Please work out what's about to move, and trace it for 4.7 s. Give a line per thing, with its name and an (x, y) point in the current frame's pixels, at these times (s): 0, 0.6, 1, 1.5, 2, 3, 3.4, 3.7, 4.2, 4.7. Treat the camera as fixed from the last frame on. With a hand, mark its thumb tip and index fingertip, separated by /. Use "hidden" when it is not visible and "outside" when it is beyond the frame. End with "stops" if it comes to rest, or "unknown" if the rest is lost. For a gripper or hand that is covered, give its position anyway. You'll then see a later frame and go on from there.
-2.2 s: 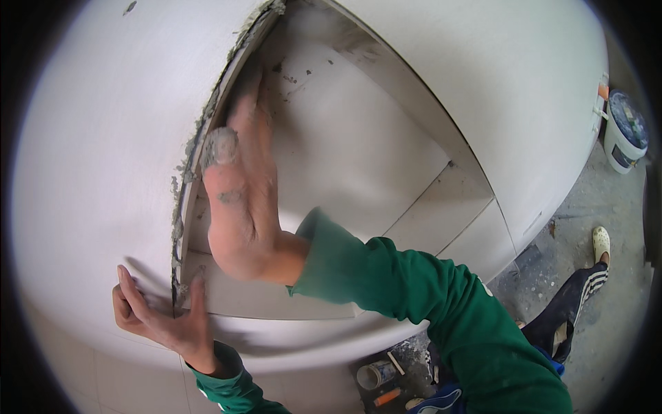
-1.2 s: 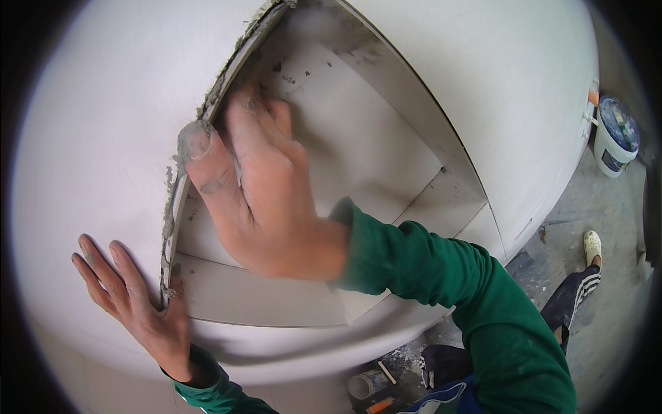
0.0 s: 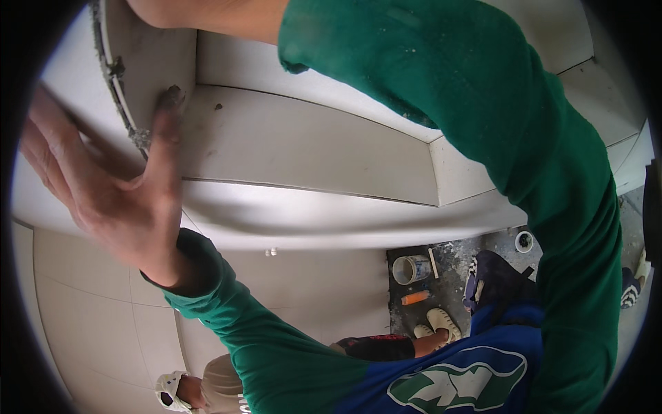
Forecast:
long narrow off-white tile: (150, 67) (160, 54) (155, 79) (236, 4) (300, 4) outside outside outside outside hidden

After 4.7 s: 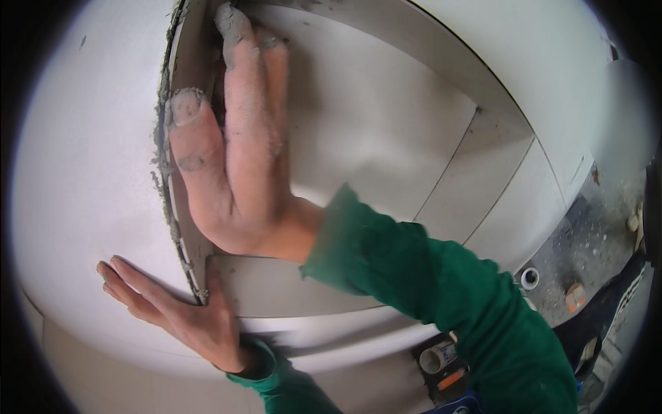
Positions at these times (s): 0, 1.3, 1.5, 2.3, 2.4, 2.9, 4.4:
long narrow off-white tile: (186, 135) (108, 140) (111, 137) (183, 135) (189, 131) (233, 116) (238, 242)
left hand: (202, 263)/(115, 254) (200, 293)/(102, 299) (201, 293)/(102, 294) (205, 287)/(104, 297) (210, 295)/(110, 299) (203, 331)/(125, 315) (213, 314)/(154, 285)
right hand: (186, 122)/(237, 21) (171, 241)/(170, 138) (171, 239)/(168, 139) (181, 248)/(171, 145) (183, 247)/(175, 147) (166, 197)/(186, 81) (204, 225)/(216, 219)

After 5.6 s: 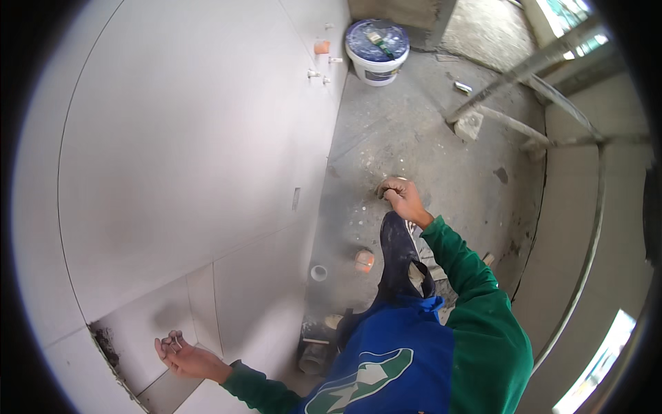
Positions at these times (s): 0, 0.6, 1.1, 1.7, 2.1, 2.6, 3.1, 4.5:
long narrow off-white tile: (112, 367) (112, 367) (144, 383) (144, 393) (143, 390) (144, 397) (146, 398) (144, 391)
left hand: (171, 358)/(162, 347) (185, 413)/(174, 389) outside/(144, 401) outside/(139, 410) outside/(139, 398) outside/(152, 406) outside/(162, 412) (163, 410)/(147, 406)
right hand: (390, 199)/(385, 197) (350, 188)/(345, 181) (130, 323)/(123, 343) (99, 341)/(94, 346) (99, 360)/(95, 361) (102, 354)/(98, 359) (99, 353)/(98, 362) (123, 350)/(130, 344)

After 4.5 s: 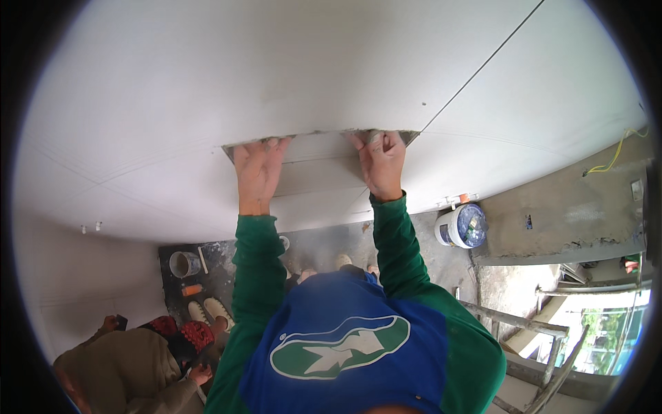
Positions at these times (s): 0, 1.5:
long narrow off-white tile: (321, 132) (327, 148)
left hand: (270, 141)/(257, 113) (283, 157)/(278, 134)
right hand: (373, 130)/(369, 134) (369, 139)/(378, 122)

